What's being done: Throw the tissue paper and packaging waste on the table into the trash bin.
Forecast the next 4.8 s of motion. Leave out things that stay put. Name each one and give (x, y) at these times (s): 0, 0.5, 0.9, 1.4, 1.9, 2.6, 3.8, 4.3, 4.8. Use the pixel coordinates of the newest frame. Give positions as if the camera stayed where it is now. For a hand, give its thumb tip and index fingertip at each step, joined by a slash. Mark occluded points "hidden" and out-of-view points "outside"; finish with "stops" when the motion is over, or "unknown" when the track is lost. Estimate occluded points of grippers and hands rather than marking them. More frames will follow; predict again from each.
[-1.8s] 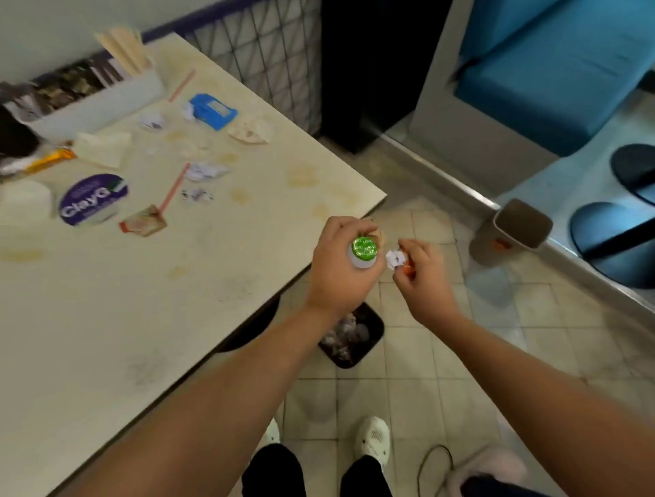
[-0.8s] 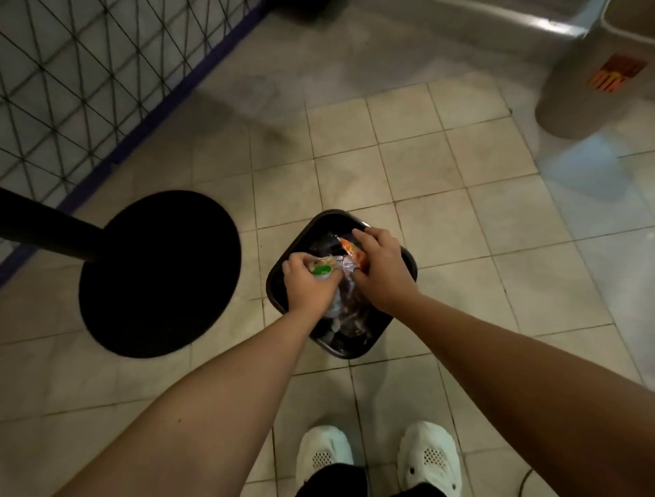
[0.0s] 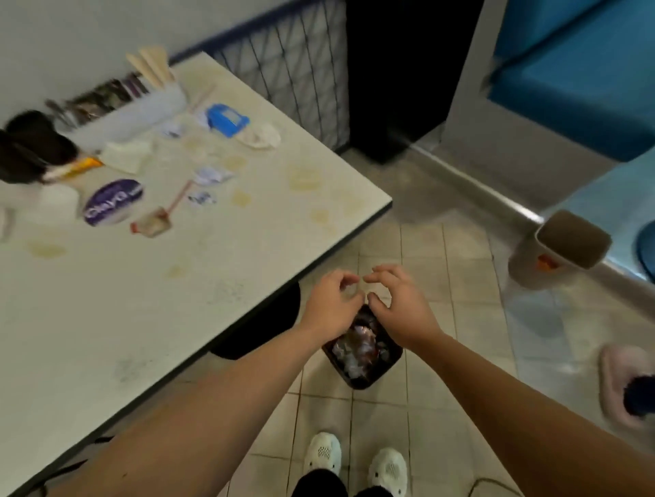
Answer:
brown and red sachet: (152, 223) (152, 223) (150, 217) (161, 228) hidden hidden (153, 180) (153, 184) (242, 243)
red straw: (180, 197) (180, 197) (180, 197) (180, 197) (186, 182) (192, 182) (142, 163) (140, 163) (239, 216)
crumpled white paper: (211, 176) (211, 176) (211, 176) (211, 176) (202, 173) (213, 182) (199, 160) (188, 166) (285, 253)
left hand: (362, 290)/(358, 278) (210, 213)/(203, 200) (153, 219)/(136, 204) (160, 221)/(145, 224) (176, 186)/(162, 188) (181, 192)/(174, 196) (148, 176)/(142, 175) (150, 183)/(139, 180) (235, 247)/(229, 231)
right hand: (369, 292)/(362, 275) (268, 225)/(257, 210) (193, 217)/(191, 199) (194, 204)/(183, 202) (193, 163)/(184, 161) (199, 177)/(202, 166) (192, 162)/(190, 147) (184, 172)/(170, 160) (275, 263)/(271, 238)

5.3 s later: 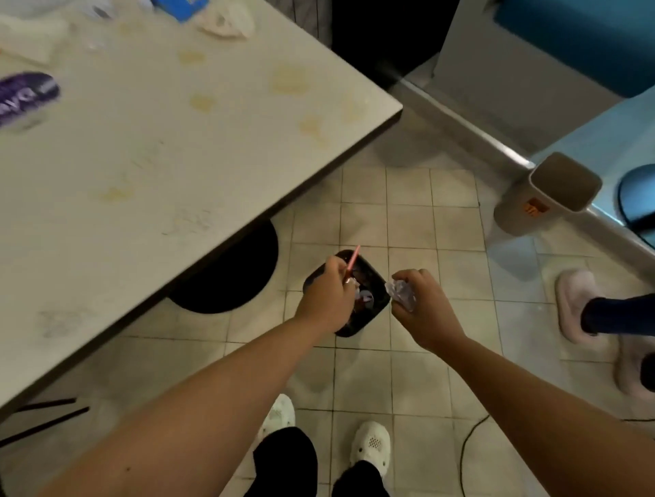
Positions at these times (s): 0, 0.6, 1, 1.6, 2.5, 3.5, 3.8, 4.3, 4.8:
brown and red sachet: (351, 282) (340, 291) hidden hidden hidden hidden hidden hidden hidden
red straw: (352, 260) (347, 297) (344, 312) hidden hidden hidden hidden hidden hidden
crumpled white paper: (401, 293) (358, 287) (351, 305) hidden hidden hidden hidden hidden hidden
blue snack packet: (182, 7) (182, 7) (182, 7) (182, 7) (182, 7) (187, 8) outside (108, 9) (113, 13)
polka-dot napkin: (225, 18) (225, 18) (225, 18) (225, 18) (225, 18) outside outside outside outside
left hand: (351, 276)/(347, 269) (340, 300)/(335, 291) (344, 297)/(339, 274) (332, 272)/(323, 225) outside (190, 3)/outside outside (110, 7)/outside (112, 8)/(101, 6)
right hand: (389, 302)/(392, 277) (354, 292)/(355, 276) (357, 301)/(359, 274) (353, 254)/(340, 233) (159, 22)/outside (202, 9)/outside outside outside outside

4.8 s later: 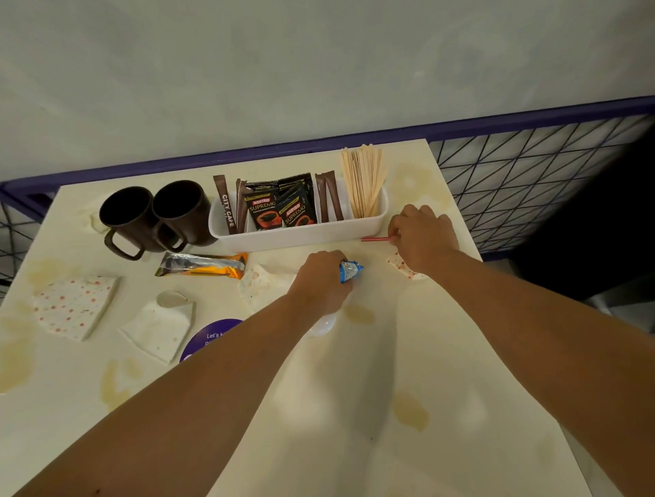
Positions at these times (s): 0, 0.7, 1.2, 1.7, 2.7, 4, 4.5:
blue snack packet: (350, 271) (410, 336) outside outside outside stops
polka-dot napkin: (403, 265) (446, 414) outside outside outside hidden hidden
red straw: (379, 239) (440, 333) outside outside hidden hidden hidden
left hand: (353, 277)/(344, 260) (432, 356)/(415, 322) outside outside outside outside (127, 415)/(113, 343)
right hand: (395, 233)/(391, 228) (467, 358)/(459, 354) outside outside outside outside (183, 452)/(198, 404)

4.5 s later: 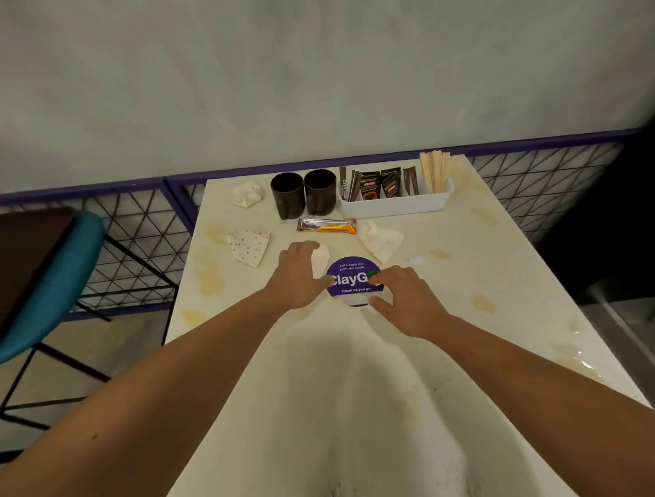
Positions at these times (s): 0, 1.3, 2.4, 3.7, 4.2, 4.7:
folded white napkin: (319, 258) hidden outside outside hidden hidden
faintly speckled white napkin: (380, 240) (378, 240) outside outside hidden hidden
orange and silver wrapper: (326, 225) (338, 228) outside outside outside hidden
left hand: (335, 277)/(317, 243) (335, 230)/(329, 229) outside outside outside outside
right hand: (370, 296)/(370, 277) (369, 244)/(372, 217) outside outside outside outside

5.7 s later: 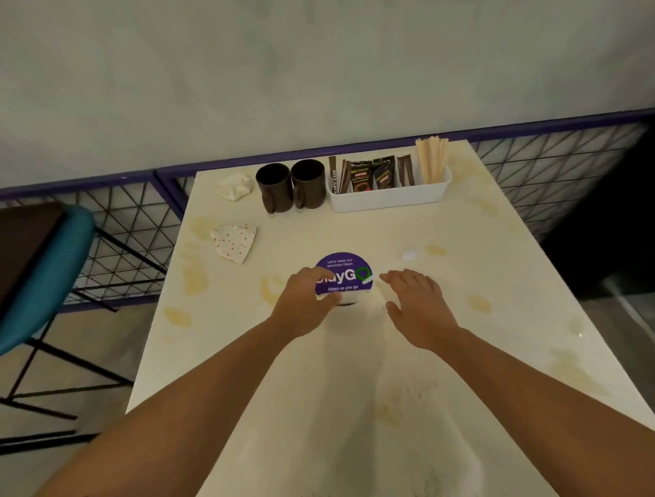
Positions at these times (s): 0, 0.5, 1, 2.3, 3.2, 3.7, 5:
clear plastic spoon: (404, 257) (369, 266) (278, 244) (209, 196) (331, 281) outside outside
polka-dot napkin: (234, 242) (234, 242) (238, 230) (175, 246) (210, 299) outside outside
crumpled cream tissue: (234, 187) (234, 187) (234, 187) (220, 198) (330, 293) outside outside
left hand: (338, 294)/(331, 275) (317, 255)/(310, 244) (245, 232)/(219, 202) (161, 236)/(153, 222) (192, 284)/(173, 271) outside outside
right hand: (389, 298)/(382, 269) (392, 261)/(385, 254) (296, 244)/(291, 240) (227, 198)/(225, 188) (346, 312)/(349, 305) outside outside

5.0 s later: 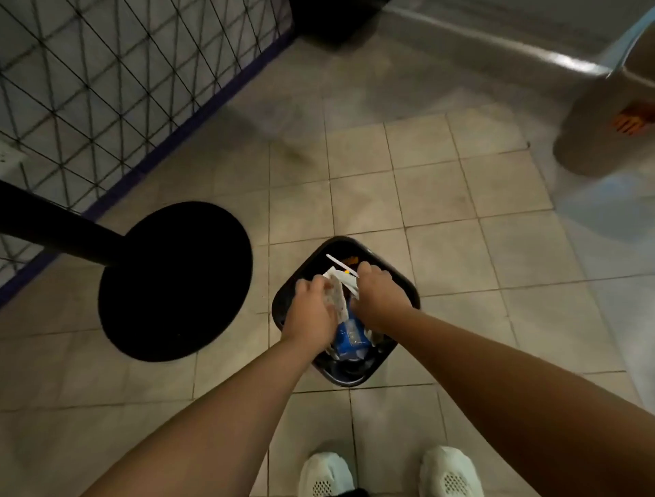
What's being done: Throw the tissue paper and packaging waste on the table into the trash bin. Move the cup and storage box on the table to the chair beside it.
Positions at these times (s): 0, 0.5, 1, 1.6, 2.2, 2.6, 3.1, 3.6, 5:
left hand: (332, 301)/(330, 282) (329, 280)/(322, 246) unknown
right hand: (353, 297)/(359, 273) (348, 276)/(345, 247) unknown

